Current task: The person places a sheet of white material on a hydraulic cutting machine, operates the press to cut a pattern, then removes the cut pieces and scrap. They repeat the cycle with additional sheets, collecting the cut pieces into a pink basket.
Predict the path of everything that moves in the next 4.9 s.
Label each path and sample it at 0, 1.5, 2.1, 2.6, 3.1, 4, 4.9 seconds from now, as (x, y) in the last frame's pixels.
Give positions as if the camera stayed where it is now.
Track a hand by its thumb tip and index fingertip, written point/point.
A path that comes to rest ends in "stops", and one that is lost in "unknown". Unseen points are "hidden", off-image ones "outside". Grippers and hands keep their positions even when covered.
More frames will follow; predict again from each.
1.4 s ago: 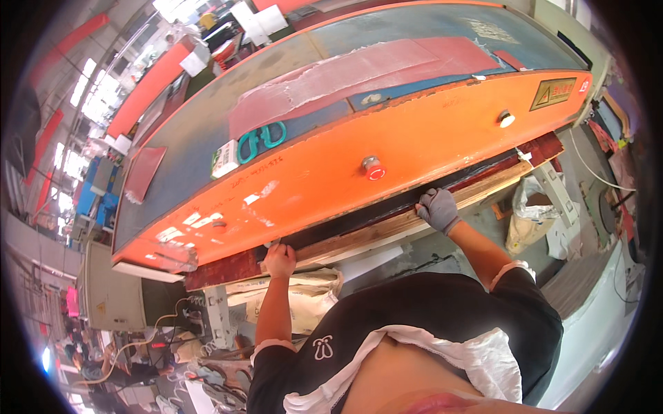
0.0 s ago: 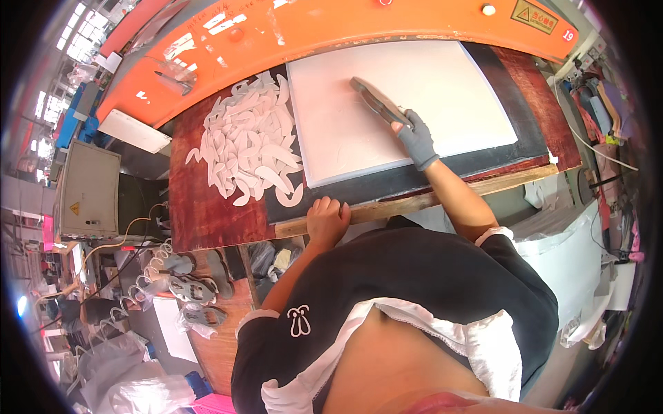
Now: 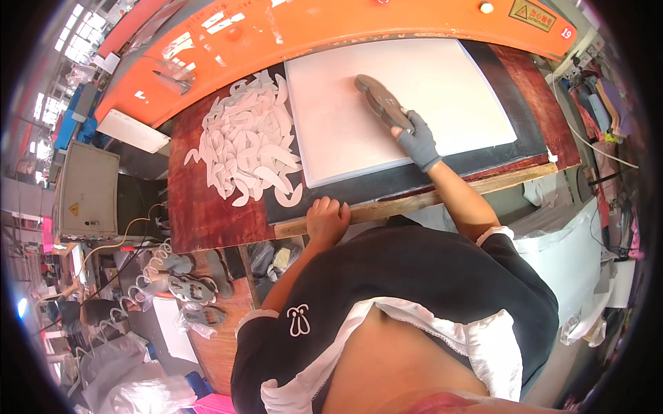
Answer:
sole-shaped metal cutting die: (382, 102) hidden hidden (375, 81) (426, 129) (398, 71) hidden
red wooden sliding press table with cutting mat: (368, 160) (375, 75) (371, 69) (382, 123) (390, 165) (382, 118) (377, 72)
left hand: (345, 206)/(337, 211) (297, 86)/(293, 91) (300, 83)/(294, 89) (326, 166)/(320, 175) (343, 236)/(336, 244) (320, 160)/(316, 169) (291, 85)/(287, 91)
right hand: (391, 132)/(399, 115) (442, 37)/(443, 41) (409, 64)/(416, 69) (384, 122)/(396, 90) (427, 163)/(441, 135) (410, 92)/(417, 77) (421, 62)/(428, 65)

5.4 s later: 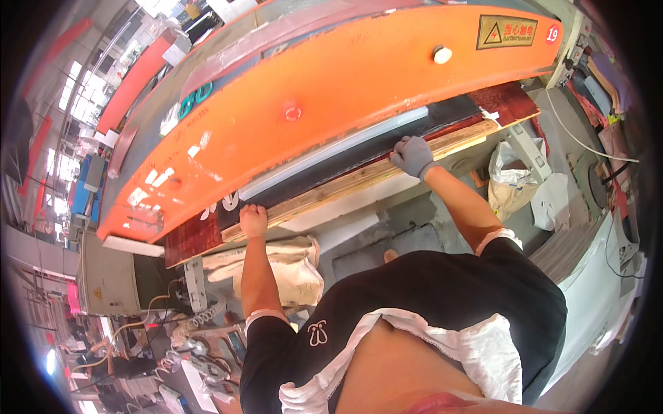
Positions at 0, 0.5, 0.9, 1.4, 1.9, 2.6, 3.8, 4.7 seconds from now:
sole-shaped metal cutting die: hidden (349, 198) (409, 232) (400, 226) (365, 148) hidden (389, 190) (424, 187)
red wooden sliding press table with cutting mat: (347, 171) (360, 220) (370, 247) (372, 244) (351, 199) (357, 176) (362, 226) (359, 229)
left hand: (259, 206)/(257, 212) (287, 298)/(286, 305) (303, 344)/(303, 350) (300, 331)/(301, 339) (271, 254)/(270, 261) (250, 203)/(249, 210) (292, 309)/(292, 315) (295, 314)/(295, 321)
right hand: (391, 152)/(401, 153) (357, 242)/(367, 206) (415, 267)/(429, 237) (407, 262)/(418, 234) (394, 153)/(400, 138) (396, 143)/(403, 143) (393, 220)/(411, 191) (437, 205)/(453, 183)

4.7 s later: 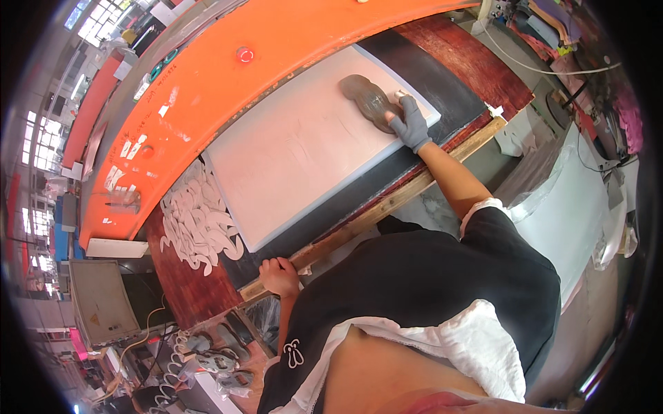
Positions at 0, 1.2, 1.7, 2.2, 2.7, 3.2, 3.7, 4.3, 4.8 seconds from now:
sole-shaped metal cutting die: (370, 102) hidden (331, 66) (375, 109) (399, 136) (368, 136) (227, 168) (233, 187) (233, 187)
pale pinkish-white material sheet: (311, 150) (311, 150) (311, 150) (311, 150) (311, 150) (311, 150) (311, 150) (311, 150) (324, 160)
red wooden sliding press table with cutting mat: (326, 176) (297, 135) (307, 139) (327, 181) (324, 194) stops
left hand: (280, 259)/(281, 267) (222, 166)/(222, 174) (236, 190)/(235, 198) (287, 269)/(287, 278) (297, 245)/(272, 235) (300, 241)/(278, 232) (313, 252)/(298, 240) (307, 256)/(300, 247) (279, 270)/(266, 260)
right hand: (387, 116)/(396, 95) (330, 91)/(338, 91) (352, 106)/(361, 108) (384, 139)/(394, 110) (408, 169)/(413, 137) (393, 153)/(395, 152) (238, 185)/(246, 166) (370, 146)/(379, 127) (451, 138)/(455, 136)

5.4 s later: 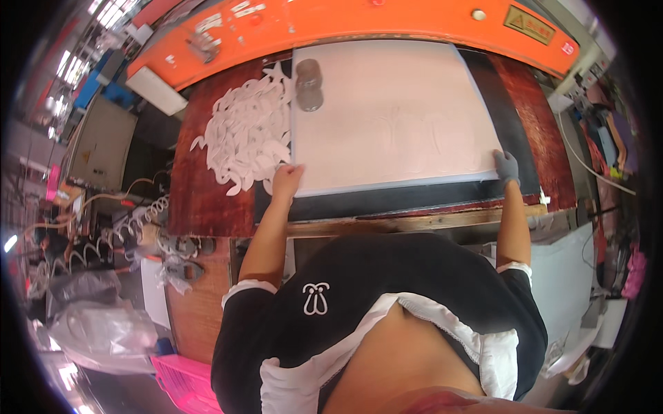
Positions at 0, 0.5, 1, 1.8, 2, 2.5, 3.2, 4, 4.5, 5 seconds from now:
sole-shaped metal cutting die: (309, 85) (309, 85) (310, 94) (311, 99) (311, 99) (311, 99) (311, 99) (311, 99) (311, 99) (325, 206)
pale pinkish-white material sheet: (392, 114) (393, 125) (398, 124) (401, 126) (398, 129) (406, 240) stops
red wooden sliding press table with cutting mat: (378, 150) (378, 150) (378, 150) (378, 150) (378, 150) (360, 163) (383, 181) (369, 170) (372, 224) (367, 257)
left hand: (303, 168)/(298, 176) (302, 189)/(294, 195) (330, 118)/(303, 101) (304, 150)/(287, 137) (300, 208)/(293, 197) (300, 216)/(295, 220) (296, 199)/(289, 210) (298, 194)/(291, 197) (304, 293)/(298, 297) (308, 347)/(303, 351)
right hand: (495, 151)/(494, 157) (505, 177)/(504, 183) (492, 162)/(501, 159) (505, 174)/(509, 175) (500, 196)/(507, 197) (484, 197)/(482, 205) (553, 144)/(549, 137) (465, 195)/(470, 197) (436, 287)/(443, 280) (309, 272)/(330, 248)

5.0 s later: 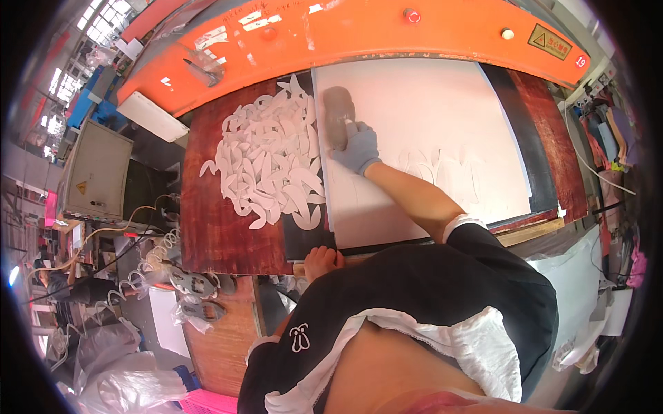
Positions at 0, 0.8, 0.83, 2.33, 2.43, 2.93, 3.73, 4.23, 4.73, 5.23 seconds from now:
sole-shaped metal cutting die: (339, 117) (360, 112) (357, 111) (364, 132) (364, 132) (364, 132) (364, 132) (364, 132) (383, 207) (527, 250)
pale pinkish-white material sheet: (420, 145) (420, 145) (420, 145) (420, 145) (420, 145) (420, 145) (420, 145) (420, 145) (420, 145) (431, 335)
red wooden sliding press table with cutting mat: (383, 171) (392, 164) (395, 159) (398, 201) (407, 211) (411, 223) (413, 224) (406, 292) (406, 316) (407, 318)
left hand: (338, 253)/(332, 259) (333, 254)/(328, 260) (333, 252)/(328, 258) (327, 246)/(322, 255) (326, 245)/(321, 254) (324, 234)/(319, 243) (325, 245)/(318, 251) (343, 349)/(338, 354) (349, 391)/(345, 393) (343, 390)/(339, 386)
right hand: (333, 147)/(351, 122) (364, 144)/(374, 125) (363, 143)/(373, 124) (440, 240)/(444, 242) (452, 233)/(454, 232) (543, 193)/(537, 197) (464, 246)/(469, 244) (464, 341)/(468, 340) (382, 331)/(407, 310) (523, 325)/(518, 324)

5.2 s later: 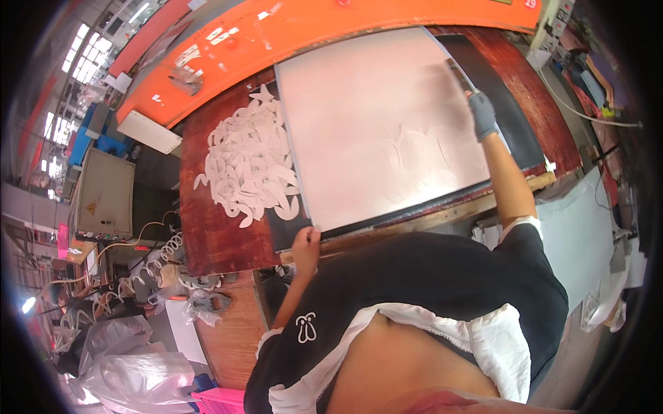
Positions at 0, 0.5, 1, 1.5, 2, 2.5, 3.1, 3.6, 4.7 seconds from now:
sole-shaped metal cutting die: (462, 81) (522, 124) stops
pale pinkish-white material sheet: (378, 124) (384, 126) (354, 121) (357, 131) (365, 125) (360, 147) (363, 152) (371, 156) (374, 154)
left hand: (316, 229)/(312, 231) (306, 200)/(310, 204) (245, 172)/(252, 173) (304, 190)/(289, 185) (292, 204)/(284, 195) (262, 139)/(271, 143) (285, 129)/(287, 116) (291, 118)/(293, 107) (267, 138)/(272, 142)
right hand: (467, 94)/(466, 100) (513, 129)/(523, 123) (327, 193)/(318, 181) (312, 201)/(315, 206) (343, 132)/(339, 141) (350, 239)/(355, 231) (299, 105)/(308, 103) (299, 101)/(304, 119) (304, 112)/(302, 118)

